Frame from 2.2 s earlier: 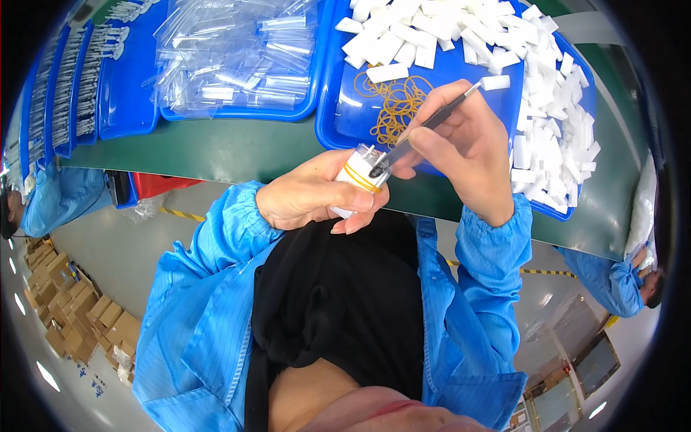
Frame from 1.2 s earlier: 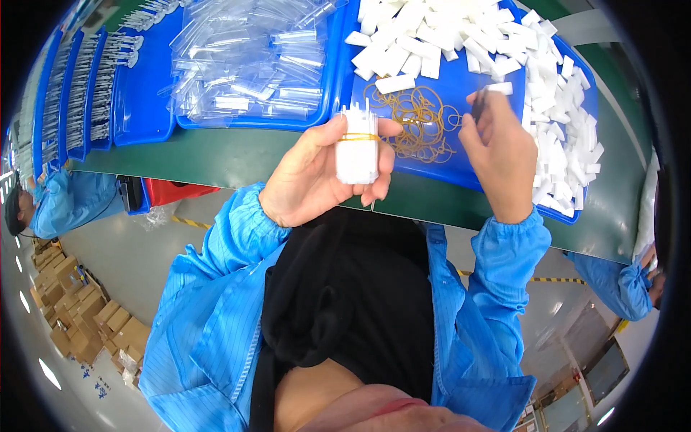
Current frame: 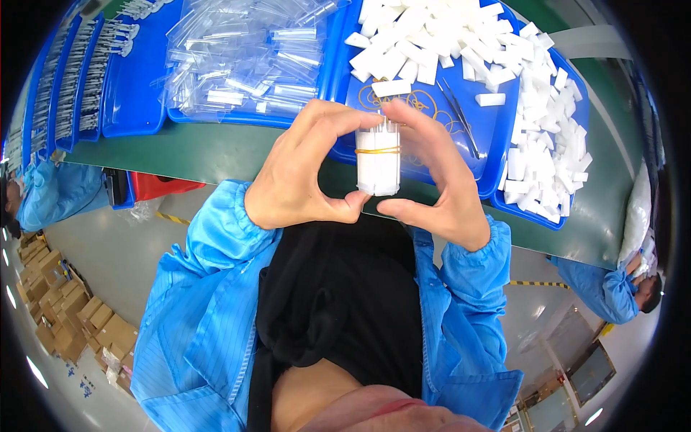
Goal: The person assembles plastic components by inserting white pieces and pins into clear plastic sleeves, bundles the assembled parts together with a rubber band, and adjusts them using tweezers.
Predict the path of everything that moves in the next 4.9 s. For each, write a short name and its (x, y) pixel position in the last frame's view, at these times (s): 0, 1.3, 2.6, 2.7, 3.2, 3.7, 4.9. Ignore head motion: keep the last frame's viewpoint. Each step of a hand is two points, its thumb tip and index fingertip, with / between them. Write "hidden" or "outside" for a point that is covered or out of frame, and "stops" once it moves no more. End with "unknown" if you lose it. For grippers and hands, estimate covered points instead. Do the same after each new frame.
white plastic base with pins: hidden hidden (123, 51) (114, 58) (371, 165) (373, 162) (339, 132)
white rectangular piece: (490, 99) (490, 99) (488, 98) (481, 106) (436, 104) (418, 127) (352, 128)
white rectangular piece: (392, 87) (392, 87) (392, 87) (392, 87) (392, 87) (392, 87) (377, 90)
left hand: (356, 187)/(380, 118) (359, 204)/(356, 125) (124, 50)/(121, 44) (116, 57)/(111, 53) (350, 189)/(358, 180) (352, 181)/(363, 166) (322, 154)/(326, 140)
right hand: (386, 195)/(397, 111) (375, 219)/(387, 118) (501, 102)/(497, 92) (498, 114)/(492, 101) (436, 105)/(434, 78) (428, 112)/(415, 100) (397, 97)/(388, 75)

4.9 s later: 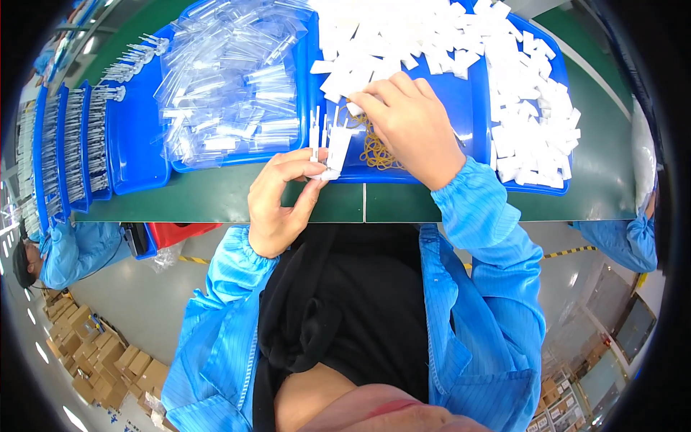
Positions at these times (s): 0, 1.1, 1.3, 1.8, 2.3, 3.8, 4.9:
white plastic base with pins: (328, 154) (350, 164) (344, 161) (348, 159) (348, 162) (346, 161) (359, 160)
white rectangular piece: (355, 107) (376, 143) (364, 154) (358, 154) (355, 157) hidden hidden
white rectangular piece: hidden hidden hidden (380, 66) (390, 94) (351, 159) hidden
left hand: (318, 177)/(318, 165) (340, 184)/(355, 165) (335, 177)/(333, 158) (334, 184)/(341, 170) (331, 184)/(341, 168) (333, 177)/(336, 159) (339, 199)/(363, 181)
right hand: (375, 108)/(362, 91) (394, 116)/(388, 106) (379, 127)/(377, 121) (382, 76)/(385, 58) (392, 83)/(390, 67) (352, 148)/(351, 138) (388, 94)/(389, 84)

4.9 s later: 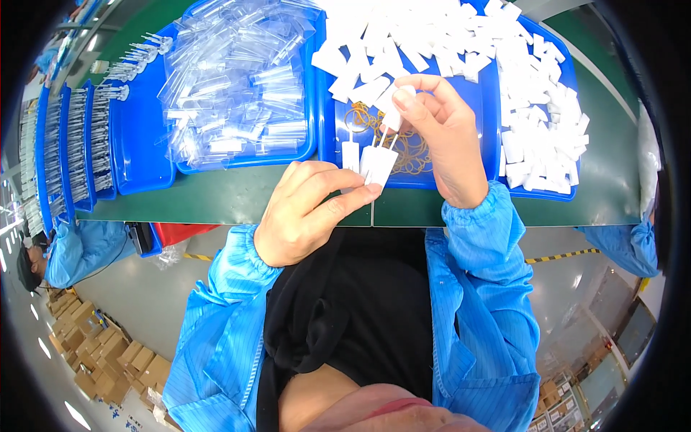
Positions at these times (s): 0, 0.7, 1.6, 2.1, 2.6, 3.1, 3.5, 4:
white plastic base with pins: (367, 165) (365, 166) (348, 162) (326, 154) (354, 167) (362, 168) (358, 170) (348, 164)
white rectangular piece: (397, 110) (385, 140) (354, 162) hidden hidden hidden hidden hidden
white rectangular piece: hidden hidden (387, 99) (372, 103) (370, 107) (383, 109) (366, 138) (355, 157)
left hand: (347, 204)/(371, 186) (345, 205)/(370, 185) (339, 185)/(340, 175) (323, 185)/(332, 176) (333, 187)/(346, 180) (341, 195)/(359, 188) (347, 202)/(365, 192) (337, 191)/(351, 182)
right hand: (397, 98)/(398, 87) (384, 113)/(386, 113) (360, 139)/(358, 124) (388, 106)/(377, 91) (370, 101)/(366, 78) (381, 87)/(378, 80) (361, 109)/(365, 110) (349, 128)/(350, 133)

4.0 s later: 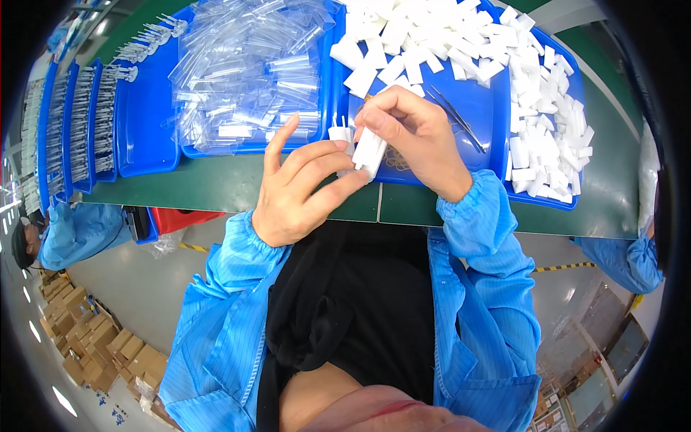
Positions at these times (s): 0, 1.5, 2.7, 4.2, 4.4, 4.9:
white plastic base with pins: (361, 157) (296, 165) (275, 157) (366, 169) (363, 165) (372, 172)
clear plastic sleeve: hidden hidden (284, 69) (379, 123) (382, 121) (389, 131)
left hand: (347, 183)/(362, 175) (296, 190)/(286, 183) (281, 181)/(260, 178) (350, 197)/(362, 187) (348, 189)/(356, 179) (349, 192)/(361, 183)
right hand: (365, 120)/(365, 126) (322, 118)/(318, 99) (309, 94)/(304, 71) (361, 111)/(370, 108) (372, 104)/(378, 109) (373, 121)/(382, 123)

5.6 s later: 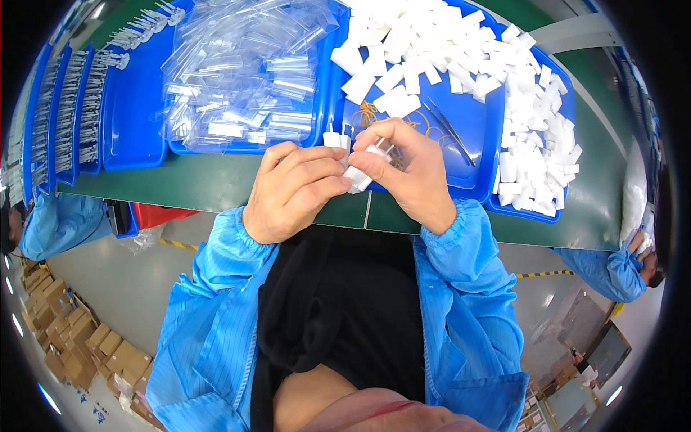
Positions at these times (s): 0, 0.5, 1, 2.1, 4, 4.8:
white plastic base with pins: (355, 171) (346, 169) (370, 179) (344, 189) (342, 168) (347, 177)
clear plastic sleeve: hidden hidden hidden hidden (364, 124) (363, 167)
left hand: (333, 187)/(345, 178) (330, 183)/(332, 187) (349, 197)/(355, 187) (341, 225)/(317, 176) (328, 194)/(338, 177) (332, 191)/(323, 178)
right hand: (356, 154)/(363, 145) (342, 163)/(350, 148) (365, 166)/(364, 149) (368, 184)/(361, 163) (373, 126)/(384, 93) (352, 178)/(360, 148)

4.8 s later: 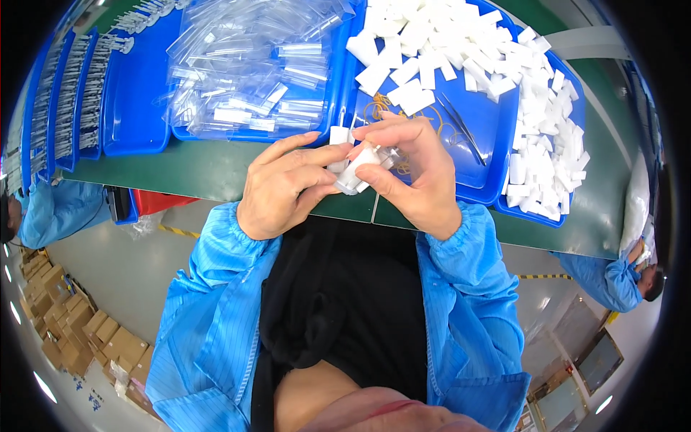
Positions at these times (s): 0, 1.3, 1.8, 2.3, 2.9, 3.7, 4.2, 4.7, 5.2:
white plastic base with pins: (356, 170) (288, 153) (332, 171) (349, 177) (357, 174) (361, 173) (367, 175) (368, 165) (369, 171)
clear plastic sleeve: hidden (305, 44) (354, 120) (381, 126) (381, 129) (395, 134) (394, 142) (405, 144) (398, 153)
left hand: (340, 183)/(331, 170) (293, 178)/(271, 134) (321, 192)/(314, 147) (327, 198)/(333, 167) (340, 197)/(339, 180) (342, 195)/(355, 172) (342, 196)/(364, 175) (338, 186)/(375, 172) (343, 196)/(375, 186)
right hand: (361, 171)/(371, 140) (315, 67)/(315, 30) (363, 121)/(351, 82) (392, 128)/(381, 86) (405, 115)/(391, 89) (416, 128)/(398, 94) (418, 140)/(417, 99) (416, 146)/(420, 102) (409, 150)/(412, 112)

